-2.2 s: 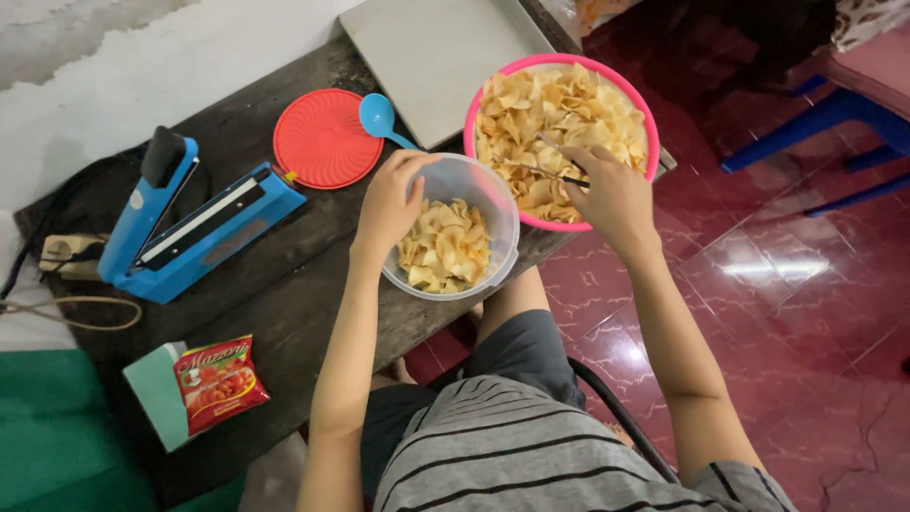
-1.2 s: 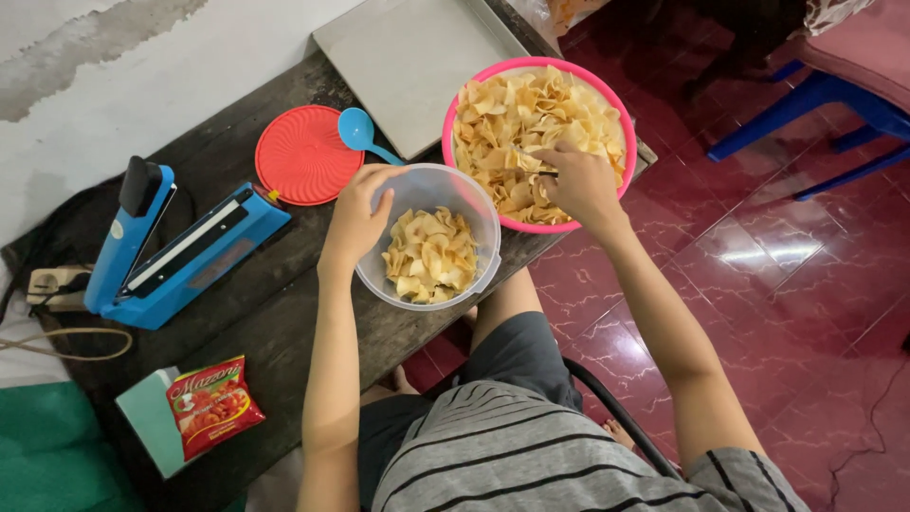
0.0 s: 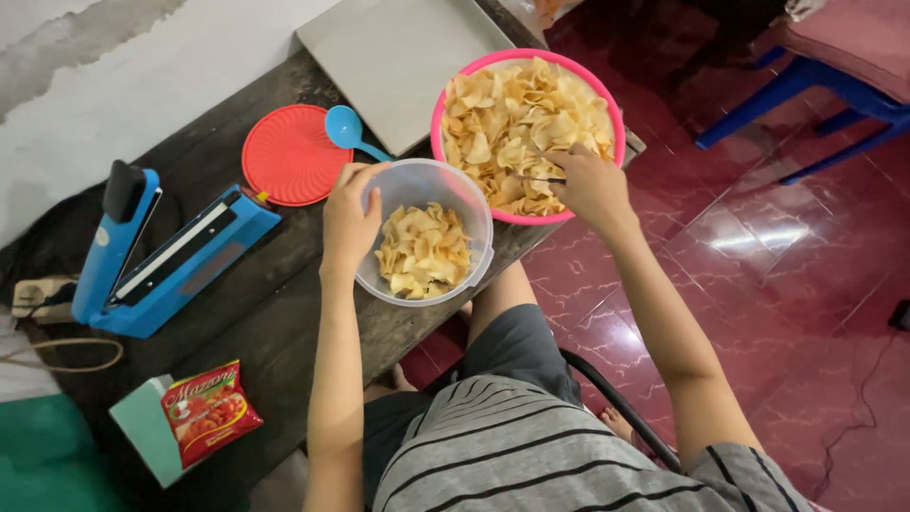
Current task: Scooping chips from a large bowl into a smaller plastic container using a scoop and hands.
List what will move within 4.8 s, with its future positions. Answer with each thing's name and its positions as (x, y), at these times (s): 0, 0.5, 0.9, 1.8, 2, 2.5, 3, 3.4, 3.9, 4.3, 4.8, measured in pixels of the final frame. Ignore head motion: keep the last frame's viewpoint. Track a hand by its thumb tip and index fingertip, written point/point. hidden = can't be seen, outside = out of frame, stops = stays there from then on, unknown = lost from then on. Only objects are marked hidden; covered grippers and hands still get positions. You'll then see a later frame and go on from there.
black-handled metal tongs: (545, 174) (539, 162) (540, 156) (522, 150) (525, 159) (515, 151) (506, 157) (525, 161) (505, 166) (498, 154) (513, 151)
right hand: (552, 188)/(548, 163) (540, 173)/(533, 153) (540, 166)/(535, 151) (522, 172)/(519, 136) (515, 177)/(513, 148) (502, 163)/(499, 143) (508, 181)/(495, 145) (522, 184)/(515, 145) (504, 180)/(499, 153) (500, 168)/(497, 143) (513, 164)/(504, 144)

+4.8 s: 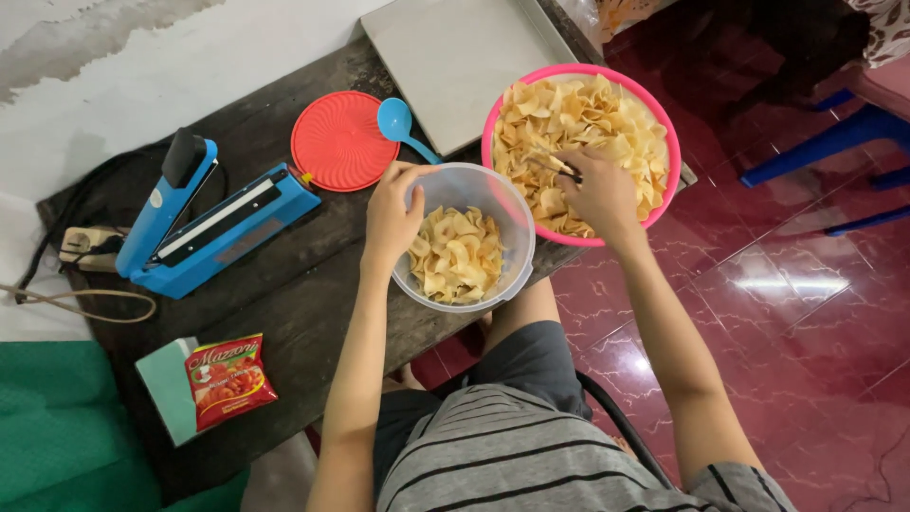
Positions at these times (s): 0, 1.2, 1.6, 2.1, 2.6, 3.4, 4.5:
black-handled metal tongs: (563, 169) (573, 154) (567, 149) (571, 103) (553, 98) (571, 120) (643, 163)
left hand: (415, 188)/(440, 170) (415, 190)/(439, 169) (422, 181)/(437, 154) (497, 113)/(510, 105) (495, 128)/(495, 93) (496, 122)/(512, 86) (521, 137)/(531, 101)
right hand: (561, 182)/(555, 161) (553, 174)/(560, 134) (552, 165)/(556, 131) (567, 121)/(573, 89) (547, 114)/(547, 94) (564, 130)/(564, 112) (630, 172)/(642, 148)

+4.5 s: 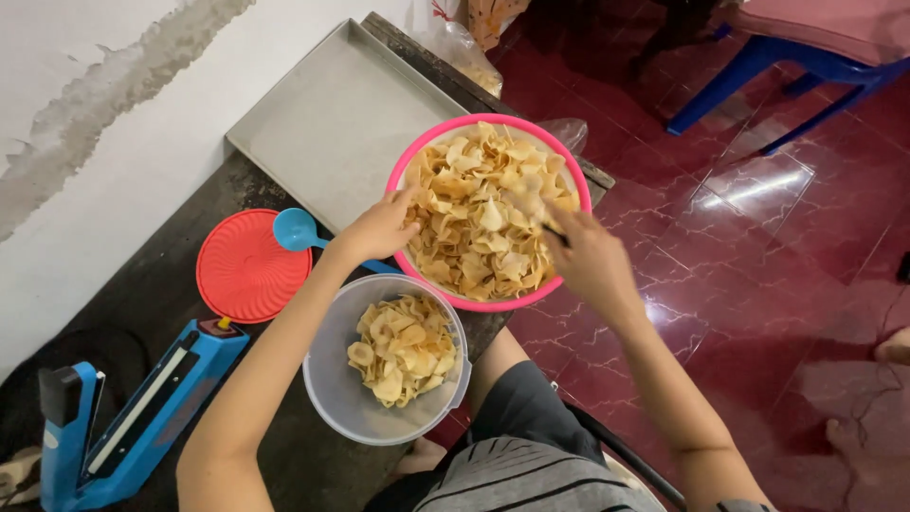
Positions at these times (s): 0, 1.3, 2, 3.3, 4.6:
black-handled metal tongs: (547, 225) (502, 257) (527, 255) (332, 238) (568, 274)
blue plastic scoop: (311, 238) (311, 238) (311, 238) (311, 238) (433, 220)
left hand: (421, 231)/(421, 187) (418, 237)/(440, 209) (415, 234)/(432, 213) (362, 270)/(364, 257) (446, 211)/(440, 211)
right hand: (537, 240)/(541, 208) (515, 280)/(509, 244) (533, 273)/(526, 240) (343, 248)/(330, 227) (598, 288)/(560, 259)

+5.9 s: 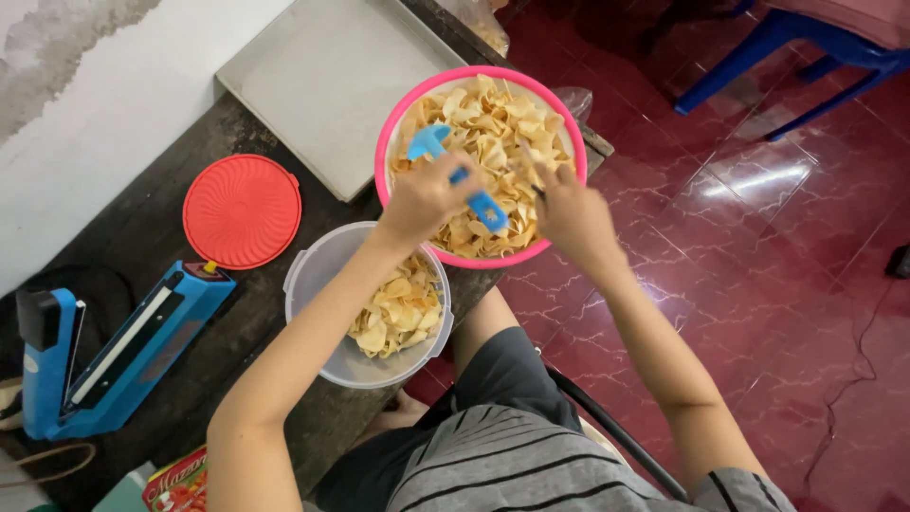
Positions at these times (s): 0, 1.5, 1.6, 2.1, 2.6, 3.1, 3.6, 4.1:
black-handled metal tongs: (535, 174) (566, 142) (553, 150) (572, 178) (536, 199) (529, 227) (558, 224) (549, 200)
blue plastic scoop: (455, 174) (482, 67) (484, 83) (479, 161) (448, 171) (481, 207) (517, 203) (455, 183)
left hand: (470, 174)/(483, 180) (486, 83)/(493, 94) (490, 102)/(495, 117) (488, 177)/(489, 188) (454, 176)/(460, 190) (475, 212)/(485, 231) (516, 215)/(526, 223) (466, 188)/(467, 207)
right hand: (535, 202)/(532, 171) (563, 157)/(573, 135) (554, 169)/(562, 153) (575, 195)/(583, 178) (544, 226)/(546, 192) (530, 251)/(538, 228) (563, 245)/(575, 219) (549, 232)/(548, 193)

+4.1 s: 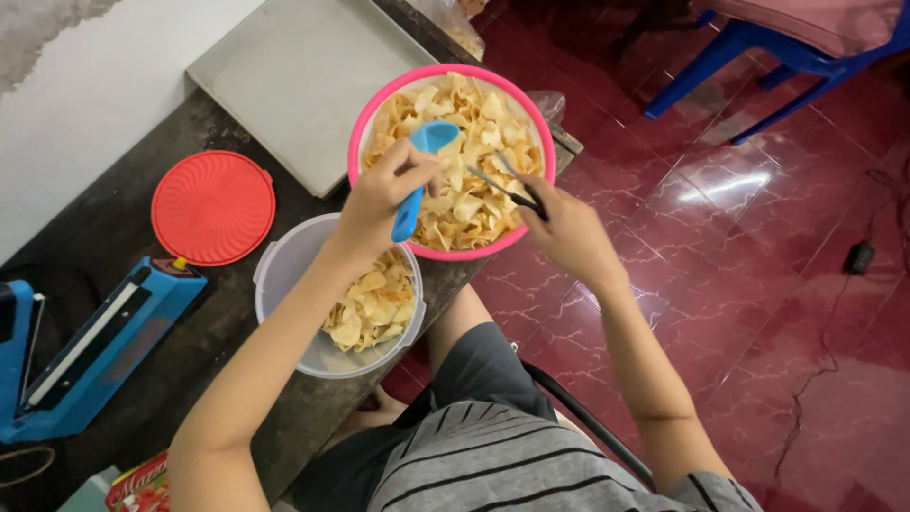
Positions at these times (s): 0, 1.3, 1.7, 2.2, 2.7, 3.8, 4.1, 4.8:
black-handled metal tongs: (515, 188) (482, 169) (477, 174) (483, 153) (417, 174) (395, 270) (479, 184) (442, 190)
blue plastic scoop: (419, 168) (331, 160) (334, 162) (326, 166) (314, 160) (272, 298) (260, 199) (359, 161)
left hand: (433, 175)/(434, 194) (335, 146)/(319, 144) (339, 144)/(326, 142) (329, 152)/(315, 149) (320, 141)/(298, 142) (297, 306)/(275, 306) (268, 191)/(240, 204) (369, 153)/(354, 160)
right hand: (516, 219)/(515, 182) (484, 186)/(478, 159) (479, 192)/(475, 164) (486, 174)/(481, 143) (421, 187)/(411, 163) (405, 288)/(384, 260) (482, 209)/(479, 174) (447, 207)/(449, 187)

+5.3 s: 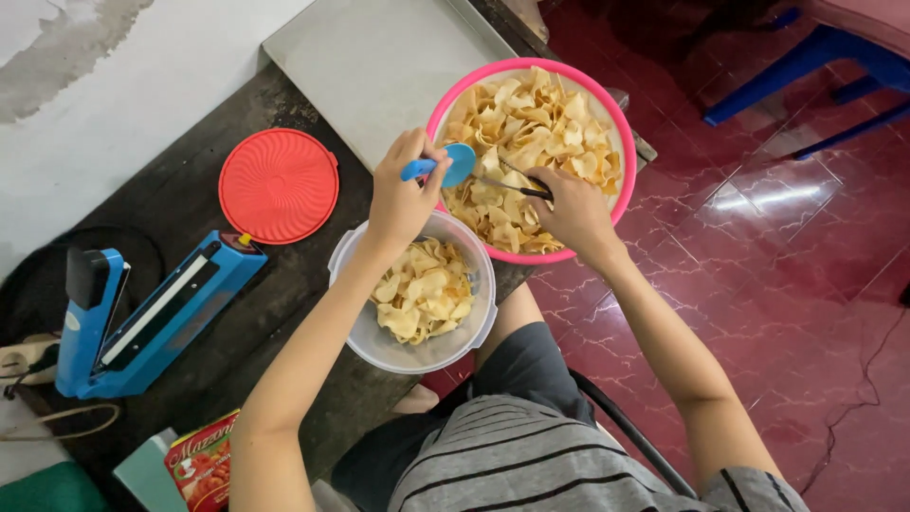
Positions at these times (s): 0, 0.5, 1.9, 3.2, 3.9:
black-handled metal tongs: (518, 182) (545, 173) (540, 153) (552, 165) (546, 172)
blue plastic scoop: (441, 166) (428, 161) (448, 116) (495, 139) (481, 153)
left hand: (449, 155)/(433, 164) (432, 148)/(416, 156) (451, 97)/(441, 105) (500, 127)/(487, 127) (487, 141)/(475, 147)
right hand: (529, 202)/(527, 177) (548, 190)/(542, 165) (533, 167)/(532, 146) (551, 168)/(558, 166) (539, 182)/(553, 174)

